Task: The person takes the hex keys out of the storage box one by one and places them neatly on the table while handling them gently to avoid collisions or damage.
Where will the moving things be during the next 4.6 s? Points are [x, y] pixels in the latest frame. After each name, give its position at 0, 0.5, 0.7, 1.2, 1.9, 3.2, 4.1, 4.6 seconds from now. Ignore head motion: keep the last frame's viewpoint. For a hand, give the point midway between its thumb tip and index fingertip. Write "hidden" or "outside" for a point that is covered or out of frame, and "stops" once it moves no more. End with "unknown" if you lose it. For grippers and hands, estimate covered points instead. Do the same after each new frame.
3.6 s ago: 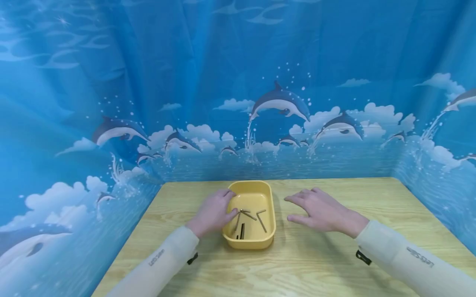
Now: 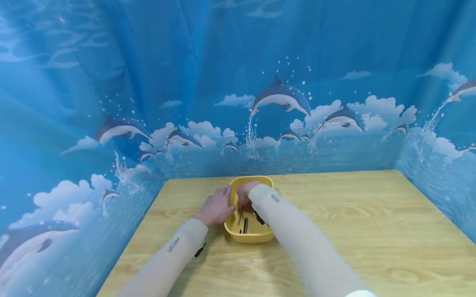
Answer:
silver hex key: [240, 216] [243, 213] [244, 212] [247, 209] [272, 198] [323, 215] [300, 213] [299, 215]
right hand: [242, 209] [242, 210] [244, 209] [246, 202] [269, 190] [322, 205] [300, 206] [298, 208]

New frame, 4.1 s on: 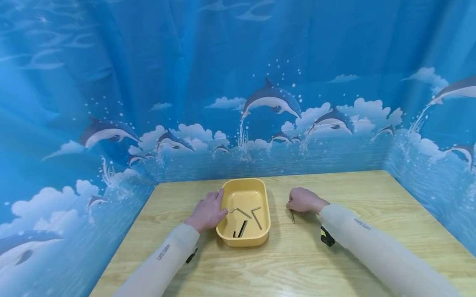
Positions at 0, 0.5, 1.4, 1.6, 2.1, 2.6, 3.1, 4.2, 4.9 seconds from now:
right hand: [292, 207] [290, 210] [289, 209] [288, 209] [287, 208] [278, 199] [255, 191] [244, 207] [241, 208]

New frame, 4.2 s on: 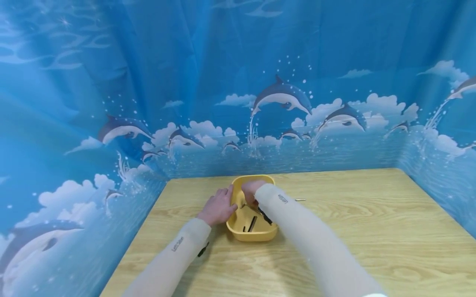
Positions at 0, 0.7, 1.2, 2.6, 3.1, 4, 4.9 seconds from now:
silver hex key: [250, 208] [247, 206] [248, 203] [272, 194] [292, 192] [311, 205] [311, 205]
right hand: [253, 204] [250, 204] [250, 201] [277, 198] [296, 197] [314, 211] [319, 211]

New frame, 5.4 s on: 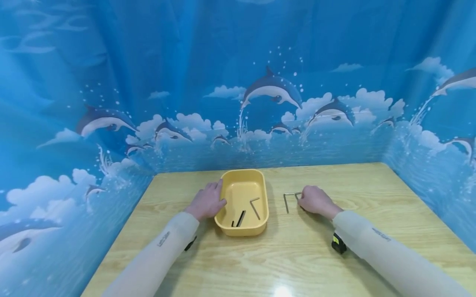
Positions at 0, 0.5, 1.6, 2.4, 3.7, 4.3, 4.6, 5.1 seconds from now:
silver hex key: [254, 209] [254, 209] [254, 209] [254, 209] hidden hidden [243, 200] [244, 194]
right hand: [304, 203] [302, 203] [298, 193] [261, 188] [246, 203] [246, 200] [238, 196] [242, 187]

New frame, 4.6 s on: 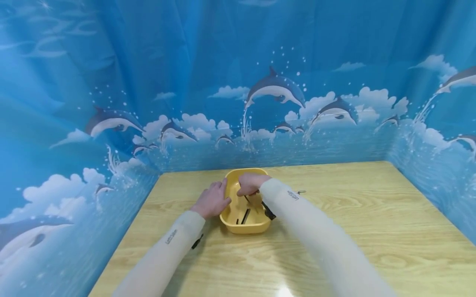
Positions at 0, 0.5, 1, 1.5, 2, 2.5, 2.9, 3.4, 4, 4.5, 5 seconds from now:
silver hex key: [248, 199] [248, 192] [271, 187] [294, 188] [313, 203] [315, 204] [312, 202] stops
right hand: [242, 195] [247, 186] [271, 181] [295, 187] [312, 194] [314, 197] [313, 196] [311, 195] [311, 196] [305, 190] [277, 185]

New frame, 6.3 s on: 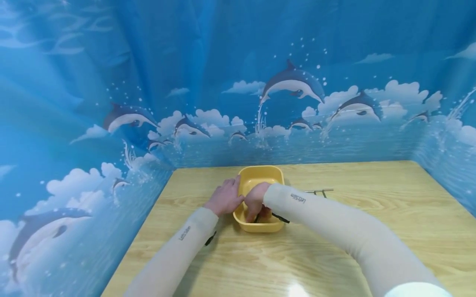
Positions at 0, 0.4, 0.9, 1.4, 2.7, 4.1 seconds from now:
black hex key: hidden [263, 220] [268, 215] [266, 215] [320, 197] [342, 202]
right hand: [254, 221] [256, 214] [257, 211] [263, 209] [320, 193] [343, 202]

